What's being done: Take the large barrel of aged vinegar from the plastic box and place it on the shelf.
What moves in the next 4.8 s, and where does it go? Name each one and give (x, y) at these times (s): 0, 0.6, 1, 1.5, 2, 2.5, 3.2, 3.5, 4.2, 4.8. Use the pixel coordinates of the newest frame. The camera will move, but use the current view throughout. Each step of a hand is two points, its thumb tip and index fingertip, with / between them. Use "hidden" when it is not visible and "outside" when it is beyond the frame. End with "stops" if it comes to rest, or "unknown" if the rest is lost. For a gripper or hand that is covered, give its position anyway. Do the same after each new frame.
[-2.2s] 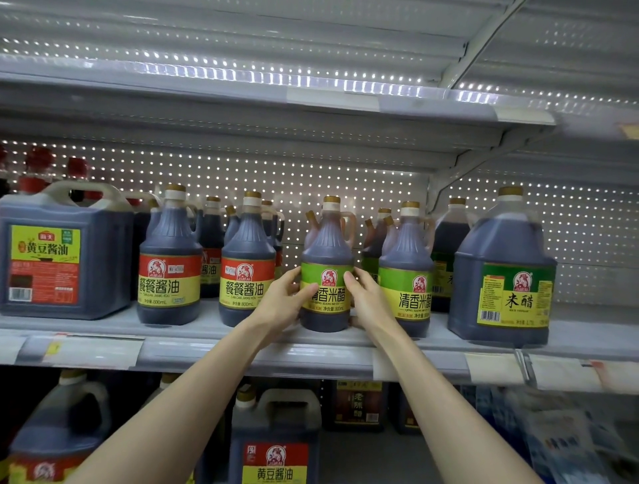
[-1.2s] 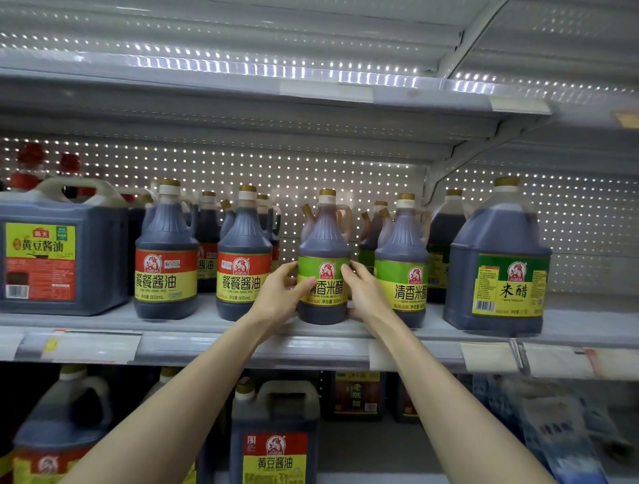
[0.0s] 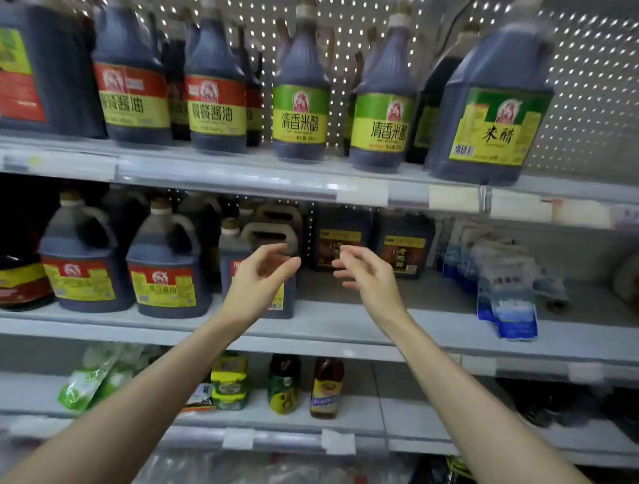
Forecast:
aged vinegar jug with red cap: hidden outside outside outside outside outside (351, 349) (359, 307) (358, 283) (356, 285)
left hand: (297, 258)/(293, 246) (273, 454)/(272, 445) outside outside outside outside (337, 354)/(324, 294) (347, 316)/(329, 268) (350, 274)/(337, 265) (335, 285)/(324, 263)
right hand: (342, 254)/(337, 248) (305, 446)/(302, 444) outside outside outside outside (360, 299)/(370, 297) (368, 264)/(374, 257) (366, 238)/(370, 227) (370, 284)/(376, 271)

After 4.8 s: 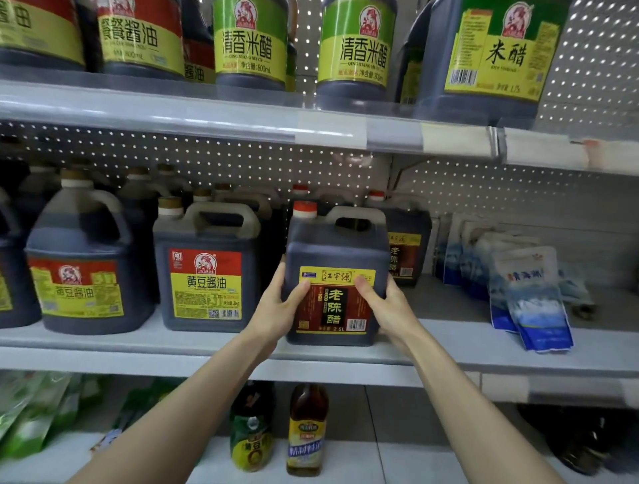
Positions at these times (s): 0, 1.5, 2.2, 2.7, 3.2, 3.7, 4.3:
aged vinegar jug with red cap: (335, 279) (324, 249) stops
left hand: (308, 280)/(295, 254) (297, 247)/(281, 238) (296, 251)/(282, 240) (296, 283)/(291, 273) (229, 428)/(231, 413) outside outside
right hand: (353, 275)/(362, 265) (337, 246)/(353, 238) (337, 248)/(354, 241) (328, 276)/(344, 264) (286, 408)/(293, 399) outside outside

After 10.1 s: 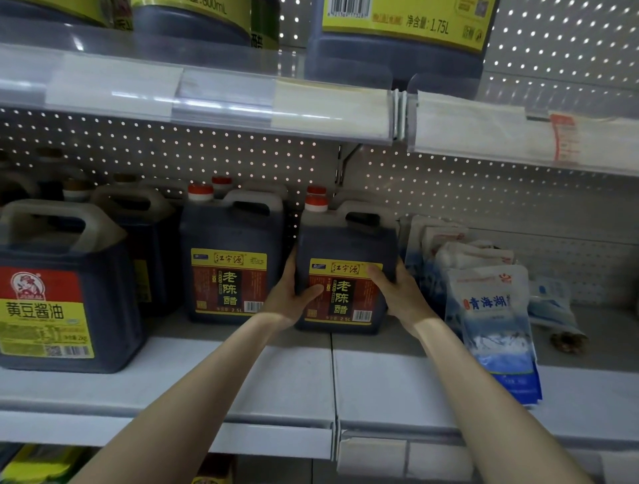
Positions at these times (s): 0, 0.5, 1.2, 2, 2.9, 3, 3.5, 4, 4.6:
left hand: (320, 283)/(296, 244) (321, 282)/(297, 243) (319, 283)/(298, 253) (14, 461)/(51, 408) outside outside outside outside outside
right hand: (366, 264)/(375, 248) (365, 264)/(375, 247) (364, 264)/(372, 252) (133, 418)/(168, 391) outside outside outside outside outside

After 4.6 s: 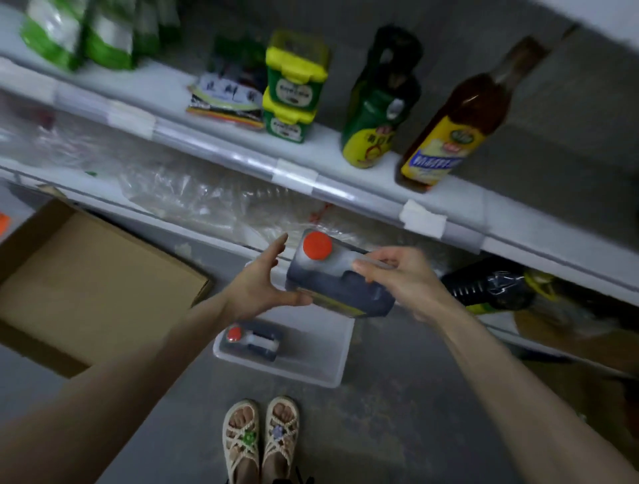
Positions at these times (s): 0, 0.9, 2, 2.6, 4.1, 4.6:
aged vinegar jug with red cap: (341, 276) hidden outside outside outside outside

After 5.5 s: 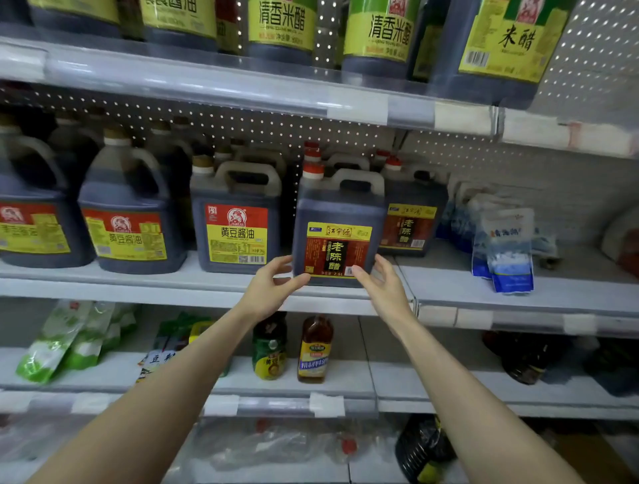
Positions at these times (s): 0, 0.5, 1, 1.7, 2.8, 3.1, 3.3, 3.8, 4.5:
aged vinegar jug with red cap: hidden outside outside outside outside (292, 409) (353, 332) (473, 236) (461, 232)
left hand: (307, 274)/(295, 253) (244, 390)/(239, 378) outside outside outside/(210, 479) (283, 436)/(264, 340) (331, 349)/(313, 270) (444, 256)/(415, 205) (438, 242)/(410, 212)
right hand: (351, 268)/(367, 253) (287, 378)/(292, 372) outside outside (257, 476)/(258, 480) (307, 354)/(312, 366) (370, 267)/(375, 276) (480, 191)/(480, 187) (459, 192)/(458, 185)

